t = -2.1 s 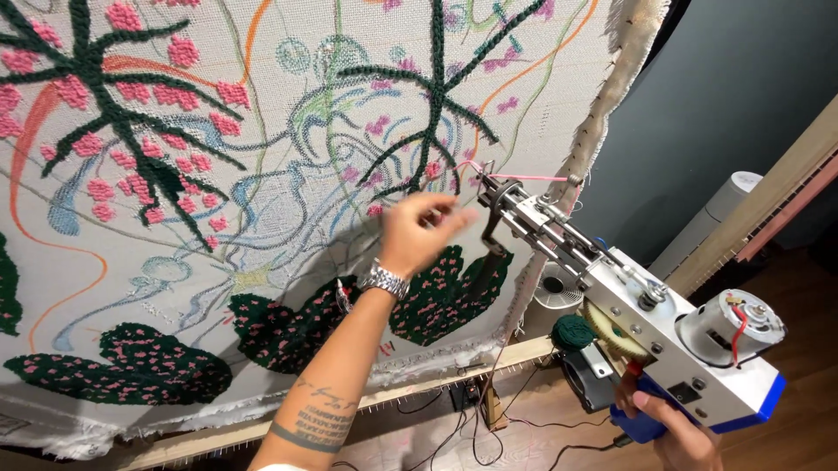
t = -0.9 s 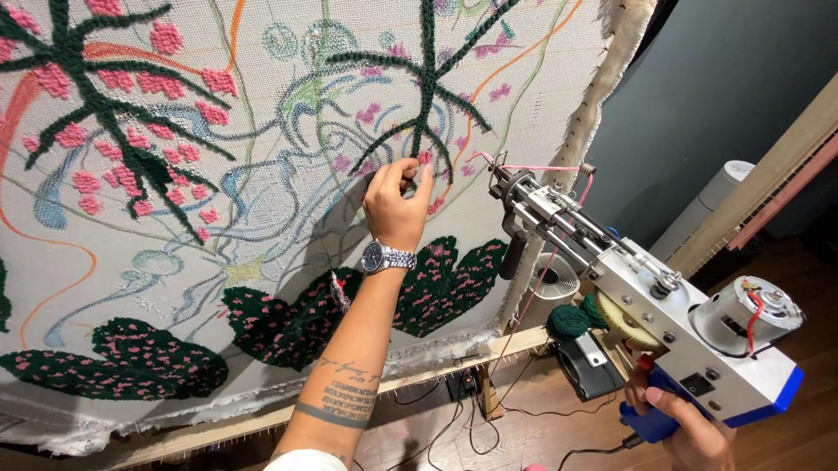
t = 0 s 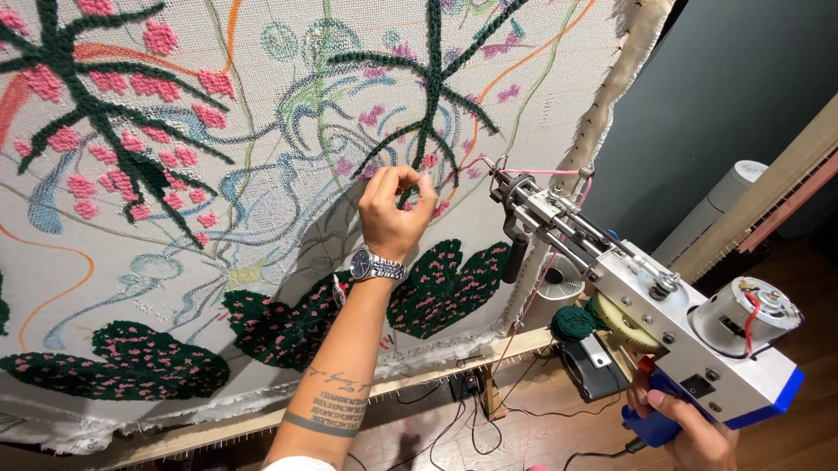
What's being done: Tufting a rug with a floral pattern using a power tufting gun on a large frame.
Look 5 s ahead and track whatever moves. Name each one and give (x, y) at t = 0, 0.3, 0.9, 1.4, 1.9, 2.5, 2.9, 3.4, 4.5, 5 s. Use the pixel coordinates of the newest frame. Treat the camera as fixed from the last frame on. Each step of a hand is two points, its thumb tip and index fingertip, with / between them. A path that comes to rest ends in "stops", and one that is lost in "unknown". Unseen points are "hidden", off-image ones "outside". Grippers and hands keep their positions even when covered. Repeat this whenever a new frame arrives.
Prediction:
white and blue tufting gun: (657, 307) (657, 309) (656, 307) (660, 312) (662, 311) (665, 314) (662, 315) (665, 315) (608, 307) (607, 299)
pink yarn strand: (547, 171) (548, 172) (548, 172) (553, 175) (554, 176) (561, 176) (556, 179) (558, 180) (484, 196) (490, 192)
left hand: (428, 180)/(415, 179) (431, 172)/(418, 167) (427, 181)/(412, 179) (424, 169)/(419, 170) (430, 173)/(416, 169) (414, 177)/(406, 177) (420, 165)/(414, 160) (415, 176)/(409, 173) (513, 277)/(519, 265) (507, 277)/(510, 276)
right hand: (659, 394)/(655, 362) (659, 394)/(660, 362) (658, 395)/(651, 367) (666, 398)/(661, 367) (665, 402)/(658, 365) (673, 406)/(661, 352) (671, 407)/(669, 354) (676, 407)/(670, 356) (626, 386)/(626, 361) (626, 378)/(617, 352)

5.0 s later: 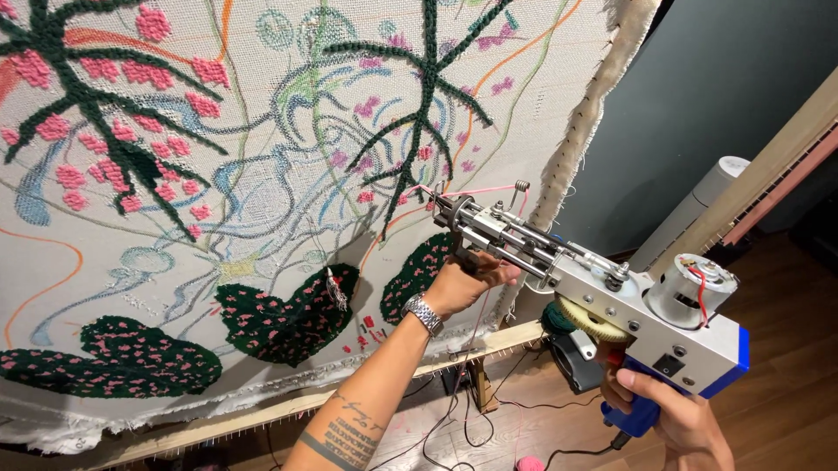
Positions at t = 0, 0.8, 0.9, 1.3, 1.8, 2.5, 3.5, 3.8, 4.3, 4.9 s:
white and blue tufting gun: (606, 296) (605, 280) (605, 279) (607, 274) (599, 262) (577, 248) (599, 277) (586, 268) (583, 266) (539, 261)
pink yarn strand: (490, 190) (496, 181) (494, 181) (490, 173) (493, 159) (486, 147) (488, 167) stops
left hand: (506, 275)/(509, 273) (507, 265)/(509, 269) (508, 266)/(508, 268) (508, 257)/(508, 254) (504, 242)/(501, 236) (493, 228)/(488, 227) (501, 252)/(501, 247) (499, 247)/(496, 247) (497, 244)/(497, 243) (482, 229)/(474, 233)
right hand: (626, 372)/(616, 347) (631, 362)/(613, 332) (630, 359)/(609, 332) (630, 352)/(601, 324) (618, 347)/(598, 317) (592, 329)/(579, 303) (616, 366)/(601, 334) (604, 357)/(583, 325) (600, 355)/(585, 333) (546, 344)/(547, 331)

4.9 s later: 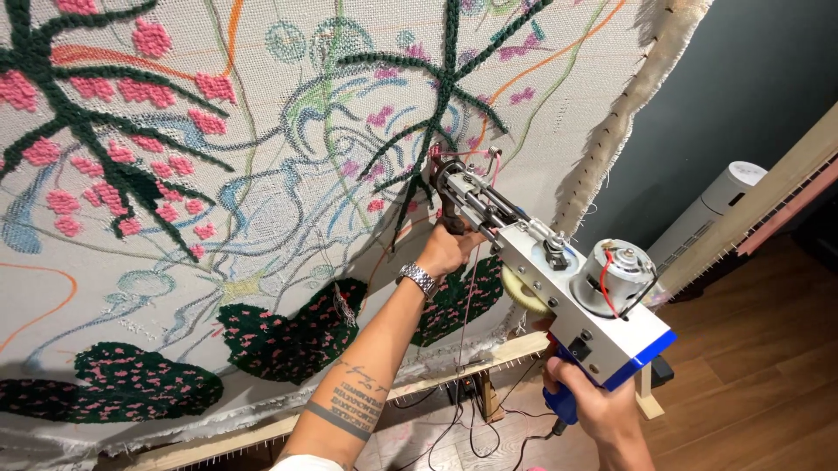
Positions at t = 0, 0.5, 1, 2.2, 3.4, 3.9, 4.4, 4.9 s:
white and blue tufting gun: (547, 272) (546, 282) (552, 277) (649, 316) (605, 290) (589, 276) (567, 270) (570, 270)
pink yarn strand: (491, 167) (496, 173) (496, 161) (545, 178) (504, 175) (496, 165) (493, 152) (518, 170)
left hand: (486, 235)/(478, 239) (483, 233)/(480, 234) (489, 230)/(486, 225) (423, 184)/(437, 181) (516, 271)/(512, 264) (507, 256)/(504, 250) (493, 241)/(488, 237) (489, 238)/(482, 230)
right hand: (557, 363)/(558, 348) (557, 369)/(557, 353) (560, 365)/(556, 344) (664, 441)/(645, 395) (632, 404)/(612, 355) (614, 383)/(592, 342) (569, 355)/(566, 333) (577, 359)/(568, 335)

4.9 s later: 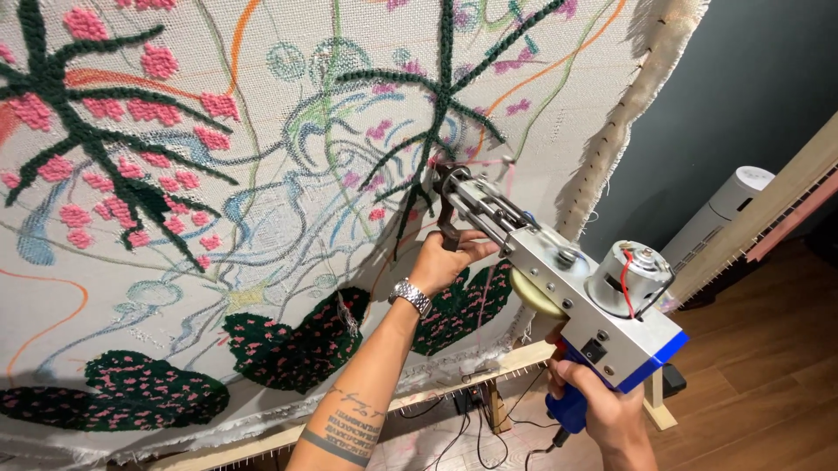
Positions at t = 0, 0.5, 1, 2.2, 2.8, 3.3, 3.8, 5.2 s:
white and blue tufting gun: (560, 277) (563, 275) (618, 303) (631, 358) (466, 273) (551, 375) (536, 373) (658, 279)
pink yarn strand: (507, 181) (510, 172) (509, 174) (524, 362) (659, 407) (661, 361) (666, 285) (505, 208)
left hand: (482, 247)/(476, 239) (486, 243)/(483, 234) (518, 276)/(527, 257) (528, 325)/(532, 326) (424, 279)/(416, 288) (484, 315)/(483, 314) (469, 322)/(472, 317) (521, 281)/(514, 273)
right hand: (566, 365)/(557, 341) (570, 366)/(563, 341) (640, 406)/(628, 376) (521, 421)/(511, 412) (726, 459)/outside unknown

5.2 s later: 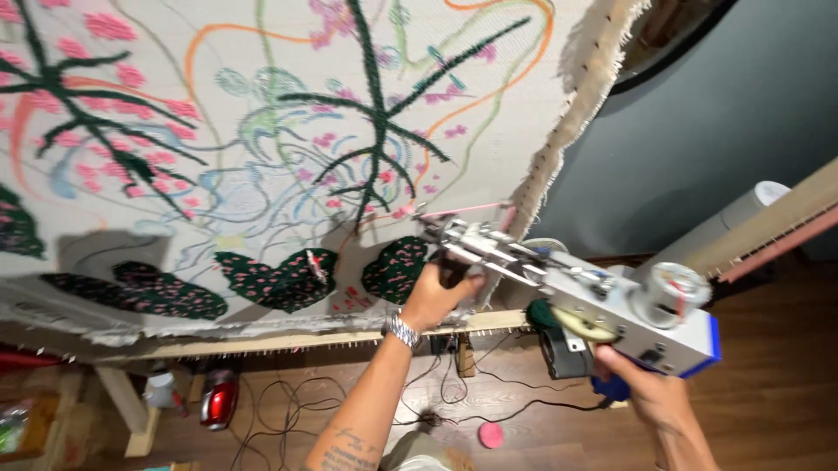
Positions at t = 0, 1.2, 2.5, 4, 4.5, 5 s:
white and blue tufting gun: (589, 298) (589, 301) (543, 292) (489, 282) (485, 281) (505, 286)
pink yarn strand: (471, 209) (480, 212) (459, 200) (433, 182) (439, 178) (439, 190)
left hand: (471, 276)/(468, 268) (436, 277)/(437, 250) (465, 268)/(464, 266) (438, 248)/(431, 243) (437, 243)/(439, 231) (443, 261)/(448, 252)
right hand: (602, 353)/(607, 348) (606, 353)/(609, 345) (539, 348)/(536, 343) (478, 339)/(478, 335) (476, 335)/(478, 330) (508, 350)/(510, 349)

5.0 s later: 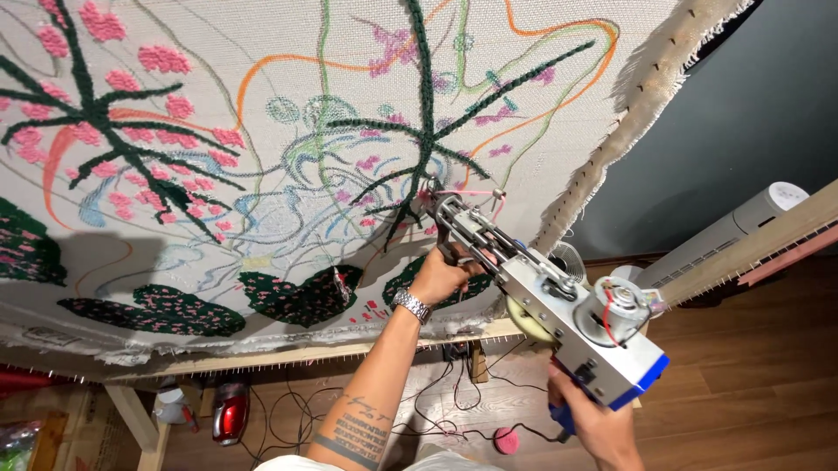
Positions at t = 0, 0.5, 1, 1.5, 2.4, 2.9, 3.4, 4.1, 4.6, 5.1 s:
white and blue tufting gun: (547, 301) (584, 326) (620, 336) (615, 335) (586, 315) (569, 305) (564, 306) (529, 295) (527, 291) (540, 289)
pink yarn strand: (474, 194) (497, 206) (520, 213) (512, 216) (486, 209) (481, 203) (479, 201) (469, 188) (468, 182) (468, 180)
left hand: (475, 269)/(481, 259) (492, 281)/(497, 278) (415, 210)/(434, 210) (444, 237)/(442, 241) (485, 292)/(490, 276) (478, 280)/(484, 268) (486, 274)/(483, 274) (471, 259)/(471, 259) (467, 256)/(469, 247) (463, 263)/(470, 246)
right hand: (553, 373)/(556, 372) (582, 396)/(583, 392) (618, 405)/(619, 393) (617, 407)/(619, 397) (590, 392)/(588, 380) (571, 384)/(560, 361) (563, 382)/(553, 364) (527, 371)/(522, 358) (529, 367)/(523, 353) (544, 368)/(544, 362)

